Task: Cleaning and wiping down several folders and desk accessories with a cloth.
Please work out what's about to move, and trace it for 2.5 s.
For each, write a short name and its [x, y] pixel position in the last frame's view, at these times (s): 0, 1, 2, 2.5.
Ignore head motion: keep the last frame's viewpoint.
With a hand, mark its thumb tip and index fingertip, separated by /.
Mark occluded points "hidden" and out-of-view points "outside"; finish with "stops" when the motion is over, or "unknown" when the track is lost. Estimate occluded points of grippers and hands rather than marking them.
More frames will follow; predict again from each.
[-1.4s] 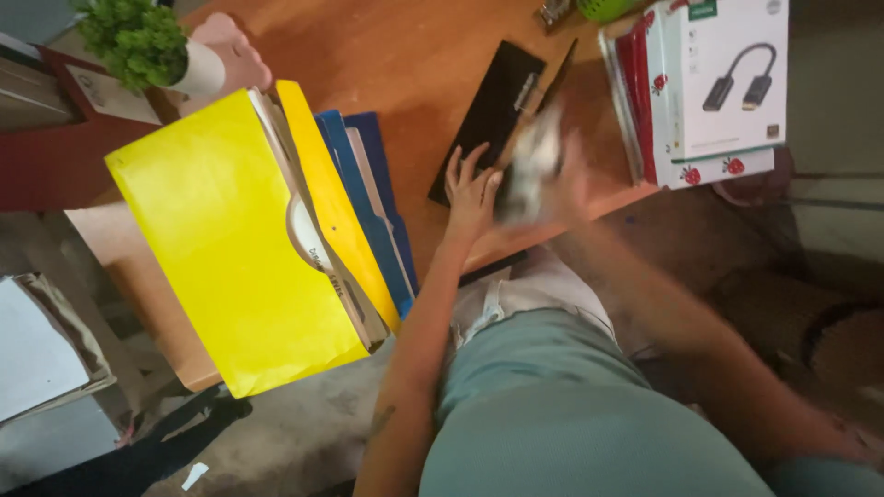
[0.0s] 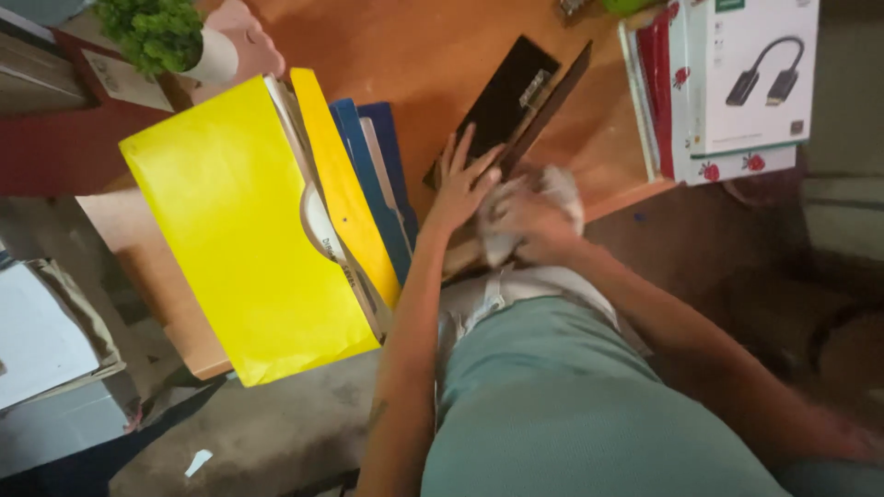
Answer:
black metal desk stand: [508, 115] [511, 116] [510, 141] [529, 141]
white cleaning cloth: [535, 210] [595, 79] [566, 148] [659, 102]
left hand: [498, 174]/[500, 150] [493, 196]/[466, 165] [468, 186]/[459, 170] [486, 132]/[426, 119]
right hand: [504, 254]/[480, 231] [587, 110]/[555, 68] [559, 170]/[527, 150] [701, 123]/[727, 36]

